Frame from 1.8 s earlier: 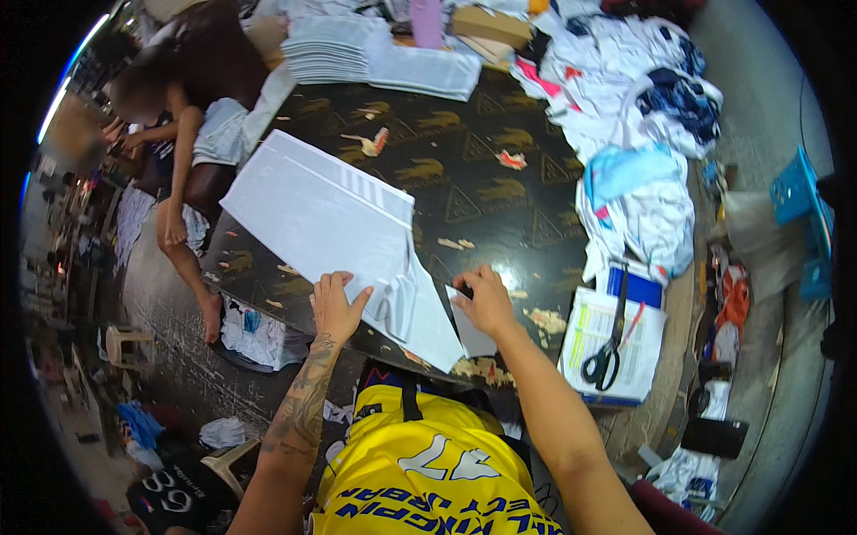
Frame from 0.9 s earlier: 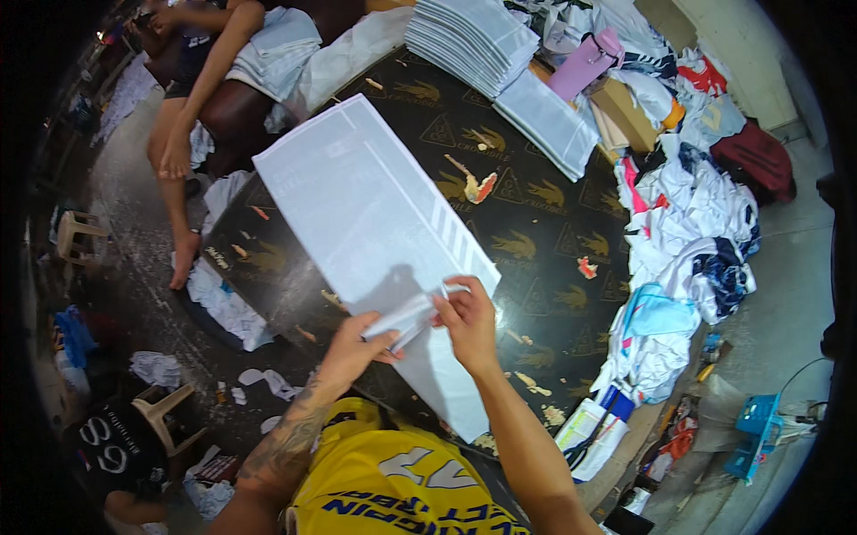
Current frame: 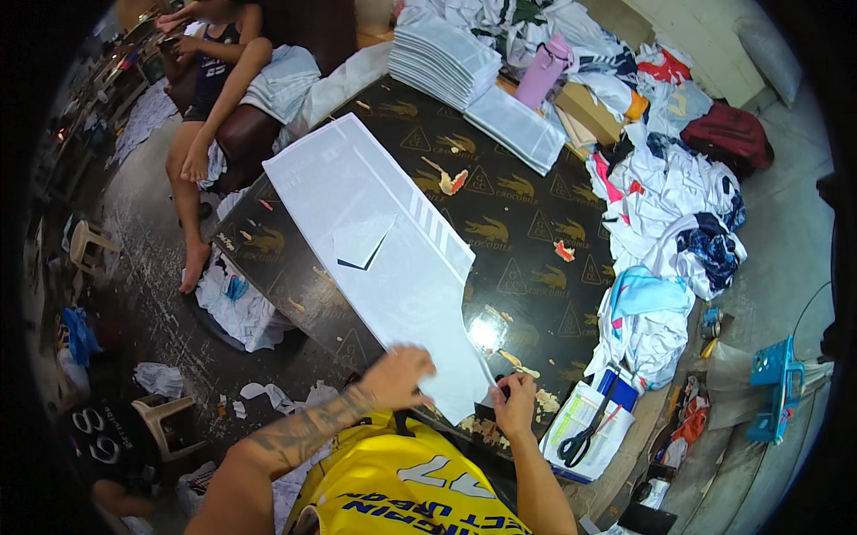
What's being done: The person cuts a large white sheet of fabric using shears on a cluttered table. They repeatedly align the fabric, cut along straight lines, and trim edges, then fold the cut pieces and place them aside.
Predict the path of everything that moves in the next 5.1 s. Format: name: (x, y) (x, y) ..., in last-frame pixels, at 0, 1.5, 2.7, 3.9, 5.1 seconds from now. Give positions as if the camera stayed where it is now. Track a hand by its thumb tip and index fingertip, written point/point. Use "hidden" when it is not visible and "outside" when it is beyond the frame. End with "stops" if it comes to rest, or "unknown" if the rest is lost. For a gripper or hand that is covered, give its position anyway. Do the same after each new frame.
white cut jersey panel with faint stripes: (382, 267) (345, 232) (447, 50) (452, 45) (452, 45)
white fabric with navy PHANTOM jersey front print: hidden hidden hidden (558, 283) (390, 221)
left hand: (424, 382)/(422, 364) (292, 259)/(285, 257) (409, 23)/(404, 24) (483, 228)/(482, 197) (161, 332)/(151, 307)
right hand: (493, 390)/(504, 383) (435, 233)/(436, 242) (488, 74)/(502, 82) (472, 368)/(470, 365) (586, 381)/(589, 349)

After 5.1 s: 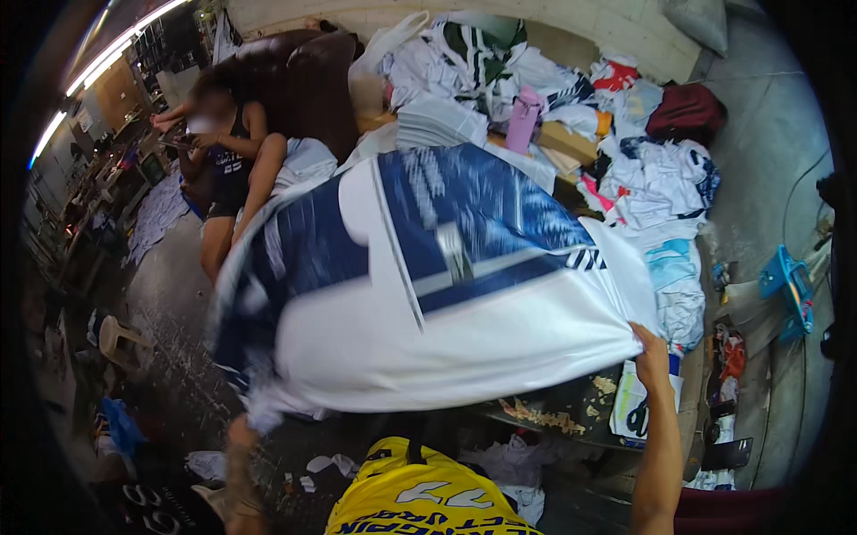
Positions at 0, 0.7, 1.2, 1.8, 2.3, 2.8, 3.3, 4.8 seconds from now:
black tailor's shears: (648, 393) (648, 393) (648, 393) (642, 427) (507, 438) (491, 413) (464, 363) (392, 224)
white fabric with navy PHANTOM jersey front print: (449, 267) (453, 282) (494, 254) (524, 275) (513, 278) (503, 277) (495, 275) (460, 223)
white fabric with navy DIEGO 31 jersey back print: (274, 288) (324, 303) (352, 310) (370, 311) (366, 316) (364, 311) (353, 319) (355, 292)
left hand: (233, 408)/(220, 385) (376, 249)/(364, 215) (421, 247)/(408, 219) (476, 418)/(472, 415) (476, 423)/(472, 419) (474, 428)/(474, 424) (473, 435)/(473, 430) (385, 285)/(366, 254)
right hand: (630, 350)/(624, 325) (487, 394)/(521, 369) (601, 374)/(631, 357) (628, 449)/(624, 451) (505, 474)/(516, 473) (491, 451)/(507, 457) (458, 394)/(477, 409) (377, 233)/(399, 259)

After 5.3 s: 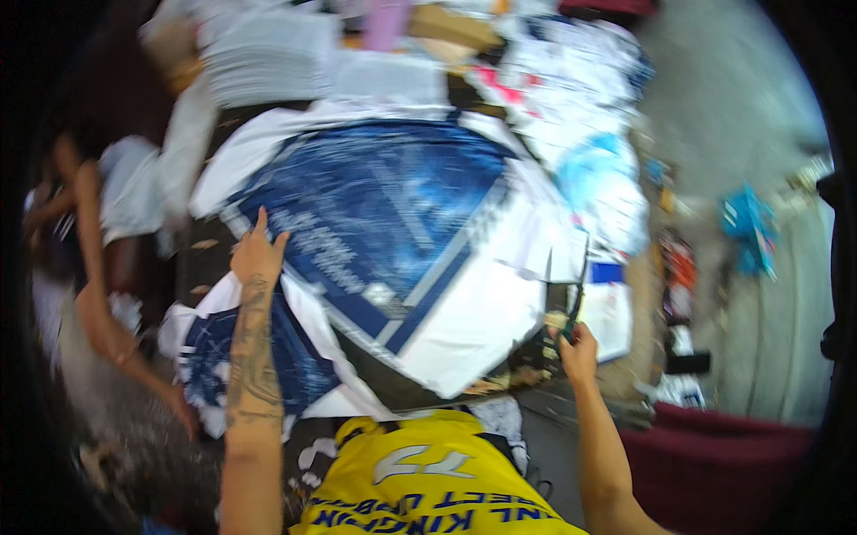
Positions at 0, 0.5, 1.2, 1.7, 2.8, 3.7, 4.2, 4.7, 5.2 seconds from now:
black tailor's shears: (576, 305) (603, 324) stops
white fabric with navy PHANTOM jersey front print: (388, 221) (449, 330) (597, 131) stops
white fabric with navy DIEGO 31 jersey back print: (254, 361) (254, 361) (284, 414) (403, 426) (364, 320) (360, 256) (368, 319) (378, 299) (380, 293)
left hand: (292, 245)/(262, 218) (425, 368)/(415, 355) (143, 386)/(124, 353) (177, 460)/(175, 451) (239, 216)/(216, 187) (262, 397)/(276, 384) (215, 489)/(196, 478) (196, 223)/(193, 232) (225, 164)/(211, 164)
right hand: (554, 328)/(564, 337) (493, 374)/(515, 334) (392, 439)/(392, 430) (645, 449)/(643, 439) unknown

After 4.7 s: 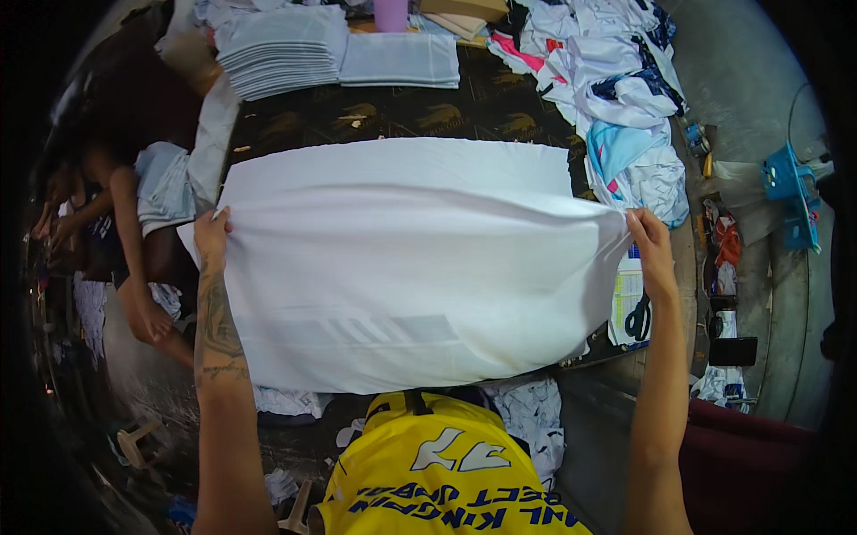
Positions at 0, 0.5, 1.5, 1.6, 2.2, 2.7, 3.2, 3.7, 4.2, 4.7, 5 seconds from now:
white fabric with navy PHANTOM jersey front print: (627, 96) (627, 96) (627, 96) (627, 96) (627, 96) (627, 96) (633, 100) (661, 67) (702, 129) (387, 391) (406, 397)
white fabric with navy DIEGO 31 jersey back print: (408, 274) (413, 263) (399, 256) (399, 254) (401, 252) (387, 250) (414, 261) (397, 240) stops
left hand: (227, 209)/(225, 218) (254, 153)/(240, 155) (503, 337)/(514, 312) (507, 325)/(518, 302) (348, 308)/(316, 285) (250, 283)/(242, 281) (215, 196)/(212, 195) (339, 188)/(337, 177) unknown
right hand: (627, 213)/(627, 229) (577, 171)/(579, 184) (558, 332)/(566, 334) (558, 332)/(565, 337) (580, 297)/(588, 297) (519, 241)/(514, 212) (622, 124)/(624, 127) unknown

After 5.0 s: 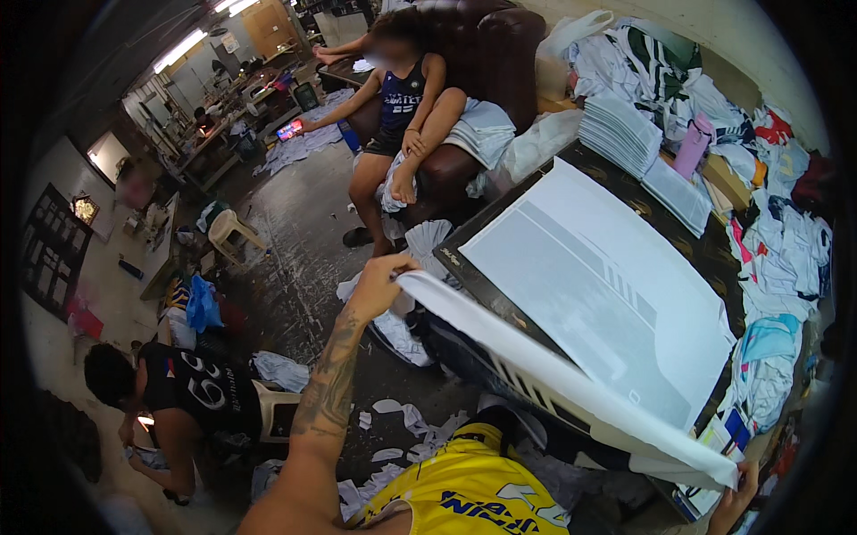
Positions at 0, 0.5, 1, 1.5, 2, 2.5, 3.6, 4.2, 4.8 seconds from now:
white fabric with navy PHANTOM jersey front print: (542, 381) (570, 362) (570, 342) (571, 321) (556, 333) (564, 325) (599, 330) (602, 327) (630, 301)
left hand: (400, 282)/(416, 270) (418, 205)/(416, 201) (541, 171)/(539, 164) (522, 208)/(522, 195) (417, 320)/(416, 333) (425, 356)/(435, 358) (558, 189)/(552, 188) (570, 178)/(562, 177) (608, 426)/(626, 417)
right hand: (731, 480)/(742, 456) (746, 473)/(750, 470) (751, 336)/(751, 340) (704, 379)/(714, 368) (560, 483)/(564, 484) (570, 496)/(570, 496) (734, 367)/(727, 382) (733, 346)/(727, 358) (653, 458)/(655, 466)

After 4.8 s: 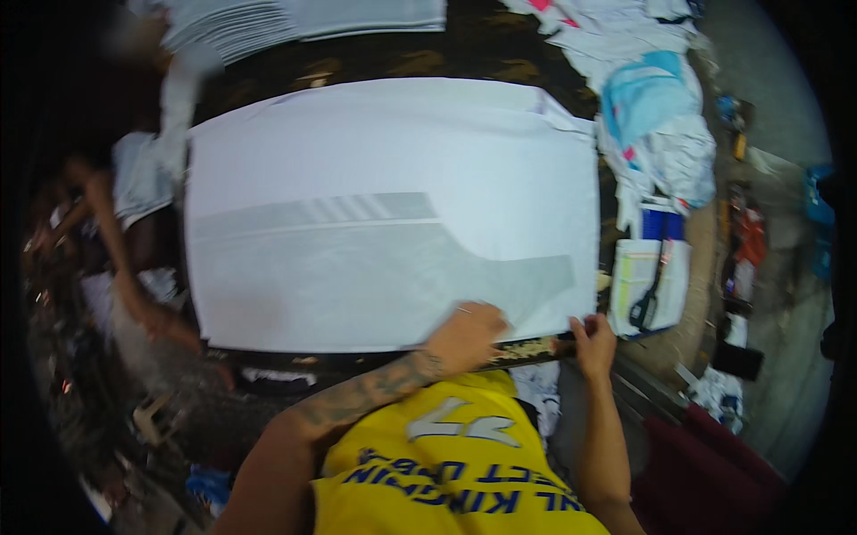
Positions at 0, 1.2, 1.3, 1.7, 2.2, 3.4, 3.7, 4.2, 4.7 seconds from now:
white fabric with navy PHANTOM jersey front print: (391, 227) (346, 248) (345, 253) (360, 239) (446, 230) (445, 224) (426, 227) (345, 245) (313, 252)
left hand: (492, 355)/(505, 329) (197, 325)/(189, 319) (194, 327)/(190, 321) (210, 330)/(204, 326) (546, 237)/(572, 220) (378, 352)/(382, 343) (417, 356)/(424, 333) (219, 333)/(217, 332) (215, 341)/(208, 339)
right hand: (575, 323)/(584, 325) (609, 313)/(612, 312) (621, 310)/(622, 319) (605, 309)/(607, 315) (540, 339)/(543, 322) (577, 316)/(580, 325) (576, 315)/(585, 321) (505, 343)/(509, 349) (513, 316)/(514, 331)

